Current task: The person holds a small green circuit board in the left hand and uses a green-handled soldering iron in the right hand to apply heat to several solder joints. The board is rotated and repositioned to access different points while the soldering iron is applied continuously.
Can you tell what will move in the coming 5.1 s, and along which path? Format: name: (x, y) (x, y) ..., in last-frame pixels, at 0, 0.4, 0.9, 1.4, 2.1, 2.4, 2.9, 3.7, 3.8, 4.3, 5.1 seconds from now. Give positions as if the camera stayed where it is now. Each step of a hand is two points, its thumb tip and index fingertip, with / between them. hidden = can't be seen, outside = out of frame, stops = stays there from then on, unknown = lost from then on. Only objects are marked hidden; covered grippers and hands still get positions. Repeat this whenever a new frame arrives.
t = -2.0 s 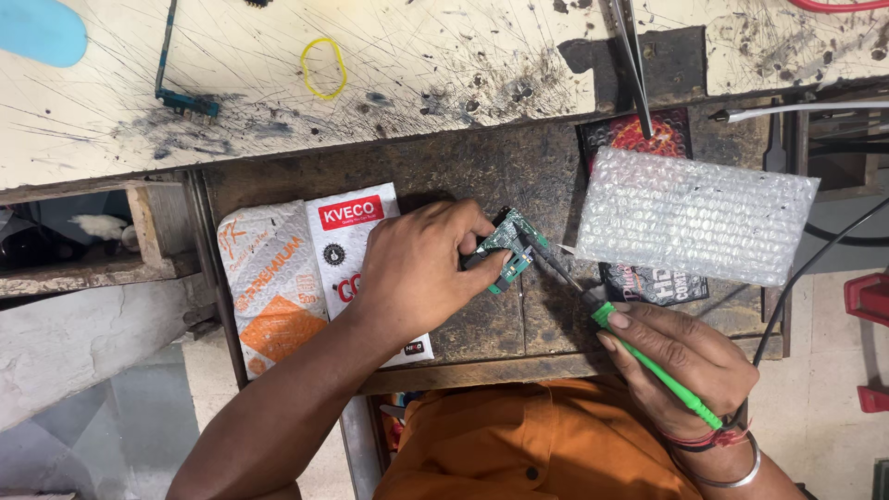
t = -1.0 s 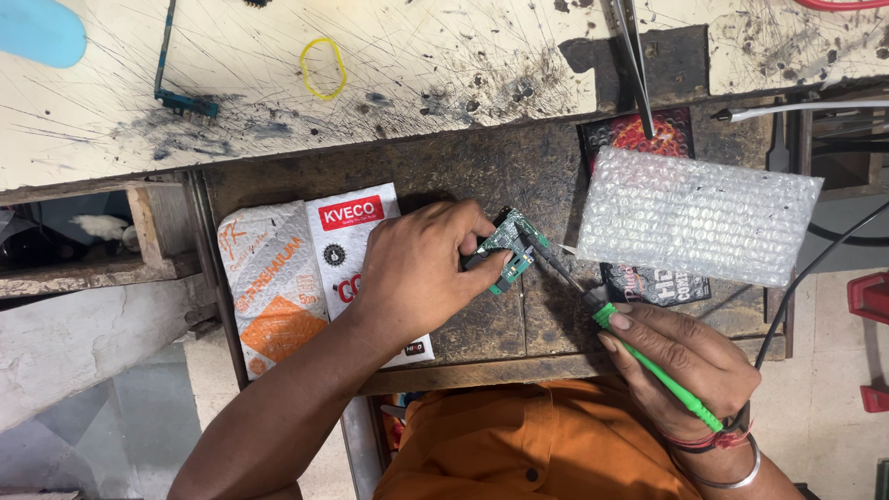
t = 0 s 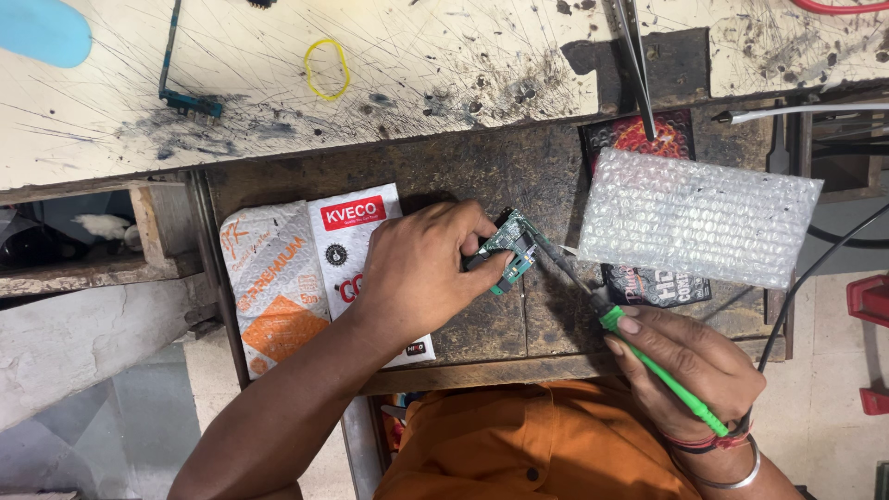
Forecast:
green-handled soldering iron: (614, 321) (672, 341) (638, 247) (647, 298) (617, 317) (615, 317) (611, 316) (606, 314) (609, 312) (605, 313) (600, 313)
right hand: (612, 334)/(629, 317) (665, 347)/(680, 344) (621, 251)/(628, 248) (643, 302)/(661, 289) (622, 322)/(636, 310) (618, 323)/(632, 312) (615, 323)/(626, 311) (608, 326)/(621, 311) (613, 321)/(625, 306) (611, 326)/(621, 310) (602, 326)/(615, 312)

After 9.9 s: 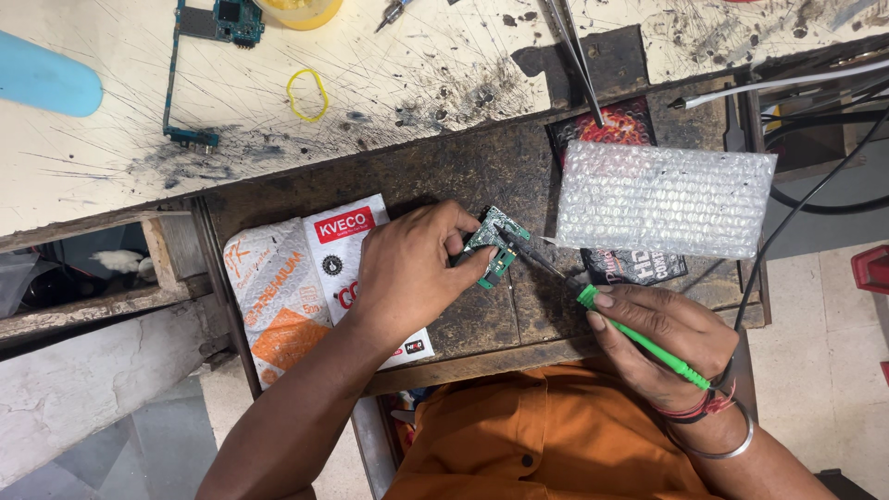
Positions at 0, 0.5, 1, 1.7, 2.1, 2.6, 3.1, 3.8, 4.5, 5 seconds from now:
green-handled soldering iron: (590, 299) (590, 300) (593, 297) (597, 294) (589, 298) (593, 292) (595, 290) (597, 239) (594, 302) (596, 305)
right hand: (594, 309)/(602, 296) (594, 315)/(598, 299) (597, 312)/(600, 295) (600, 308)/(606, 291) (592, 314)/(598, 295) (599, 305)/(605, 288) (597, 306)/(605, 285) (590, 261)/(595, 248) (602, 311)/(607, 298) (602, 313)/(606, 301)

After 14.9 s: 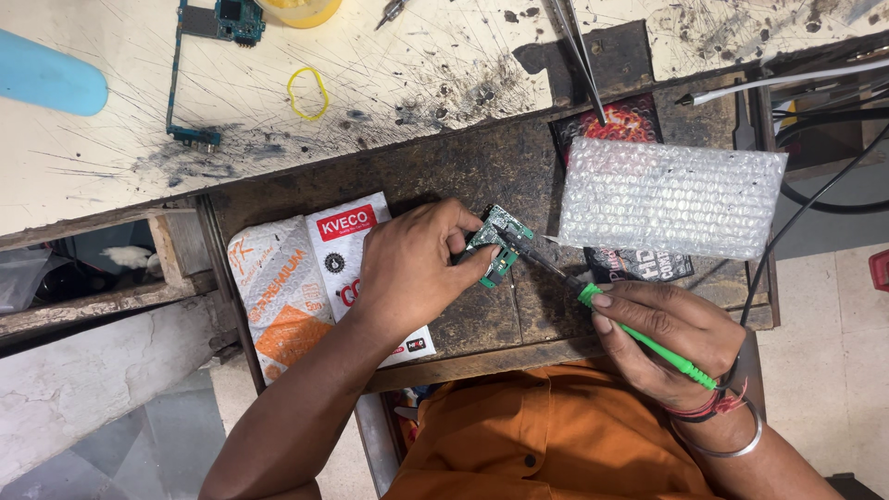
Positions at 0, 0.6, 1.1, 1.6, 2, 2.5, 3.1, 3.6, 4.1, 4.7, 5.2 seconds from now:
left hand: (492, 256)/(467, 233) (491, 257)/(466, 233) (493, 257)/(468, 233) (492, 256)/(466, 235) (492, 256)/(467, 233) (492, 256)/(467, 233) (491, 257)/(466, 234) (491, 257)/(466, 234) (492, 258)/(472, 207) (491, 258)/(475, 203) (491, 259)/(480, 200)

